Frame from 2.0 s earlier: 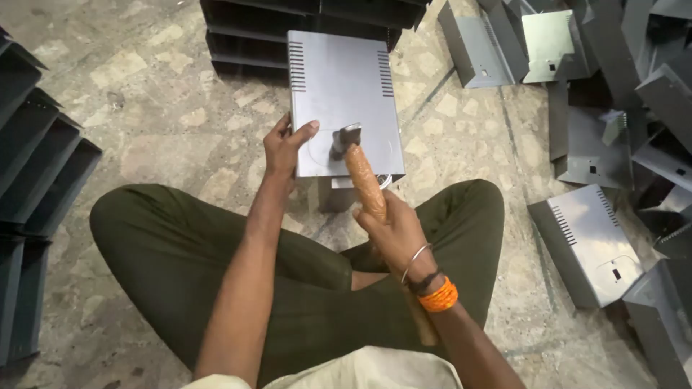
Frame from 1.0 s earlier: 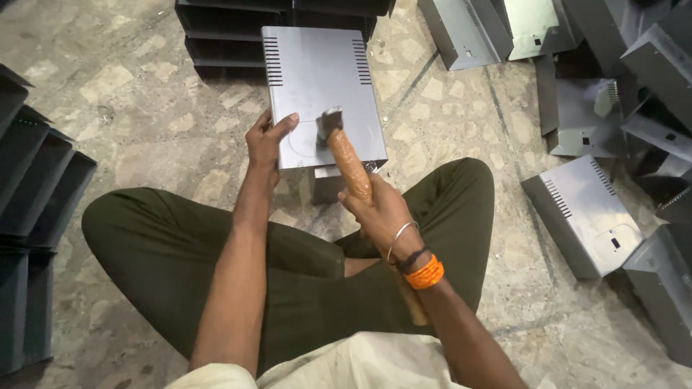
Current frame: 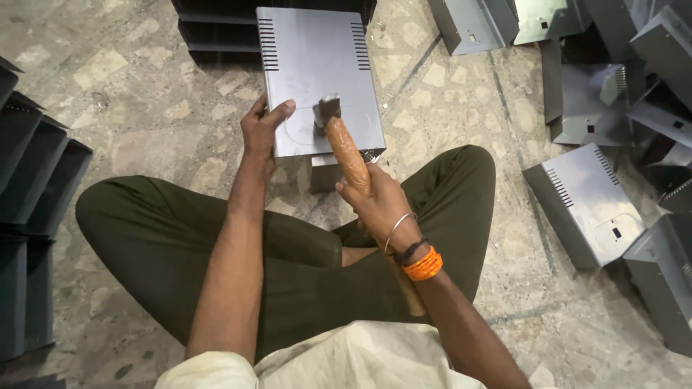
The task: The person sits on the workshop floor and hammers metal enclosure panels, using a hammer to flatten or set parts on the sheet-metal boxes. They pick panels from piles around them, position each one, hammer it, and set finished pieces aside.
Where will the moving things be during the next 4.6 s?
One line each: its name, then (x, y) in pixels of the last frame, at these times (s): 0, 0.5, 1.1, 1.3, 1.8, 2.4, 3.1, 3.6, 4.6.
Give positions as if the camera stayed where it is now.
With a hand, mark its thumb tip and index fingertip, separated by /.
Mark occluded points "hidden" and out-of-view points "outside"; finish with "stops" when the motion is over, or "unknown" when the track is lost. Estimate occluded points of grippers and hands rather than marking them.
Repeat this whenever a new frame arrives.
wooden-handled hammer: (358, 178) (421, 98) (379, 159) (367, 160) (393, 116) (446, 70) (374, 165) (421, 121) hidden
grey vented metal panel: (320, 82) (317, 80) (320, 80) (321, 77) (320, 87) (322, 85) (324, 88) (320, 95) (308, 55)
left hand: (291, 105)/(279, 90) (292, 104)/(276, 90) (295, 105)/(286, 92) (297, 105)/(284, 94) (295, 111)/(282, 97) (295, 110)/(283, 96) (298, 114)/(285, 100) (284, 125)/(288, 111) (227, 86)/(261, 78)
right hand: (339, 184)/(351, 182) (385, 120)/(391, 144) (367, 175)/(371, 161) (353, 178)/(360, 174) (370, 129)/(384, 132) (414, 95)/(419, 104) (356, 163)/(369, 170) (405, 118)/(413, 110) (359, 98)/(358, 74)

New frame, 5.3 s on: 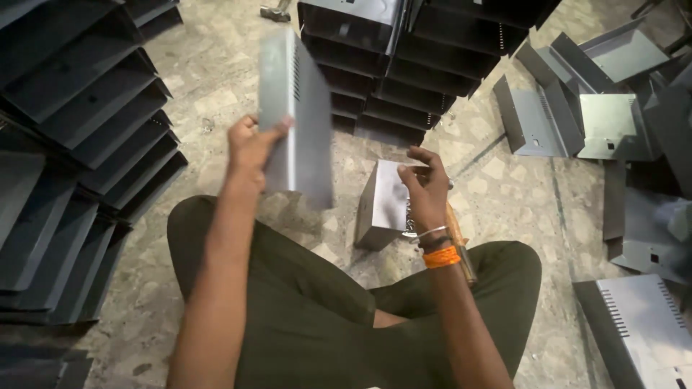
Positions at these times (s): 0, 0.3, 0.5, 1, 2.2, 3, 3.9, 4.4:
grey vented metal panel: (294, 117) (284, 163) (270, 176) (249, 165) (241, 163) stops
left hand: (291, 119)/(276, 119) (318, 169)/(300, 153) (306, 188)/(299, 170) (288, 178)/(283, 165) (354, 225)/(354, 190) (379, 252)/(375, 184) (386, 250)/(377, 181) (379, 247)/(373, 181)
right hand: (401, 169)/(411, 152) (411, 179)/(416, 167) (402, 188)/(404, 176) (389, 194)/(393, 182) (416, 209)/(417, 209) (387, 220)/(386, 208) (402, 202)/(411, 173) (404, 203)/(417, 179)

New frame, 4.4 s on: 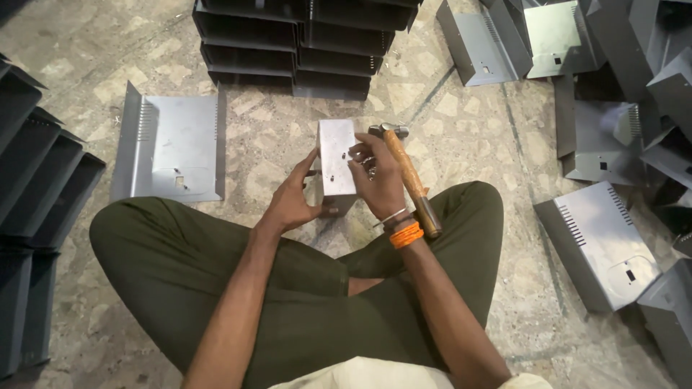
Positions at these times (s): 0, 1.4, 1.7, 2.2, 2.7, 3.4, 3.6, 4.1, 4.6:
grey vented metal panel: (598, 244) (618, 237) (638, 181) (663, 105) (352, 114) (342, 132) stops
left hand: (335, 214)/(315, 146) (291, 170)/(281, 142) (299, 128)/(291, 113) (478, 147)/(461, 80) (291, 123)/(294, 105) (306, 159)/(302, 145) stops
right hand: (350, 163)/(358, 135) (552, 205)/(553, 202) (677, 153)/(686, 151) outside (394, 165)/(406, 130) (382, 182)/(393, 156) stops

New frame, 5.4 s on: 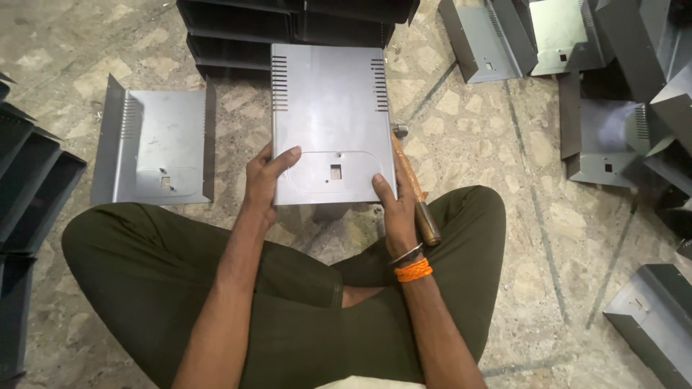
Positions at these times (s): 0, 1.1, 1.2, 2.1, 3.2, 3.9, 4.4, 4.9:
wooden-handled hammer: (412, 182) (412, 182) (412, 182) (401, 169) (485, 168) (383, 216) (433, 173) (444, 156)
right hand: (377, 177)/(386, 154) (378, 180)/(384, 156) (378, 179)/(385, 157) (393, 155)/(405, 161) (422, 220)/(415, 220) (365, 231)/(372, 237) (404, 187)/(404, 197) (411, 177)/(412, 188)

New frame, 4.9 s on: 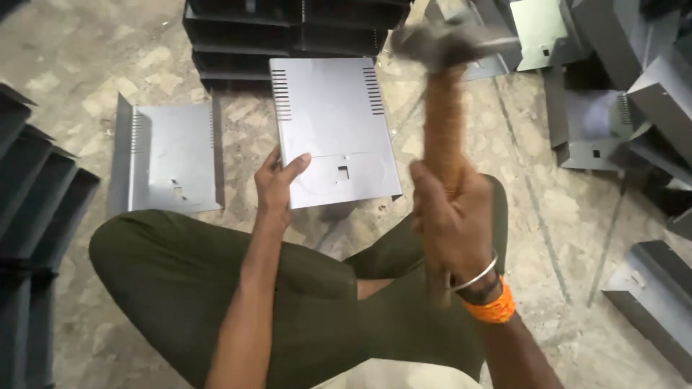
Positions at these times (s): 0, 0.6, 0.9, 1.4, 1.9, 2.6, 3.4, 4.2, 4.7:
wooden-handled hammer: (444, 146) (393, 212) (417, 184) (398, 168) stops
grey vented metal panel: (333, 131) (340, 135) (338, 139) (332, 140) (337, 137) (196, 121) (175, 146) (162, 154) (162, 154)
left hand: (306, 158)/(290, 143) (314, 161)/(297, 146) (311, 165)/(301, 152) (302, 167)/(294, 152) (304, 168)/(296, 147) (162, 133)/(151, 131) (149, 188)/(131, 182) (348, 137)/(335, 117) (343, 151)/(321, 123)
right hand: (416, 167)/(417, 178) (375, 212)/(380, 220) (399, 171)/(403, 187) (386, 156)/(393, 157) (384, 152)/(377, 145) (239, 127)/(249, 114) (215, 172)/(218, 139) (373, 143)/(375, 129) (361, 177)/(363, 166)

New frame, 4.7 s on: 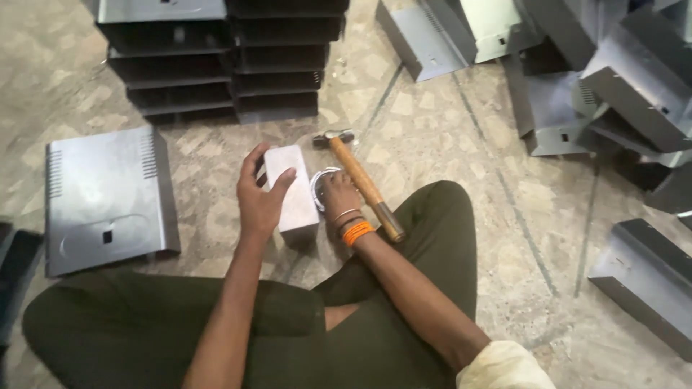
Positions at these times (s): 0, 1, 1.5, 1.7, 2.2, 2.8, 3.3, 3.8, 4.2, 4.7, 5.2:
small dark screw: hidden hidden (298, 182) (297, 194) (298, 191) (282, 217) stops
left hand: (293, 172)/(267, 145) (283, 168)/(261, 142) (291, 184)/(287, 184) (271, 193)/(272, 189) (275, 201)/(278, 195) (253, 203)/(253, 197) (271, 217)/(263, 194) (277, 216)/(266, 193) (276, 216)/(266, 192) (274, 214)/(267, 191) (264, 198)/(260, 181)
right hand: (327, 192)/(328, 180) (328, 178)/(326, 176) (301, 187)/(299, 181) (295, 197)/(297, 193) (300, 194)/(300, 188) (291, 201)/(290, 195) (299, 189)/(298, 181) (291, 200)/(290, 184) (278, 220)/(282, 215) (286, 219)/(289, 208) (328, 196)/(331, 190)

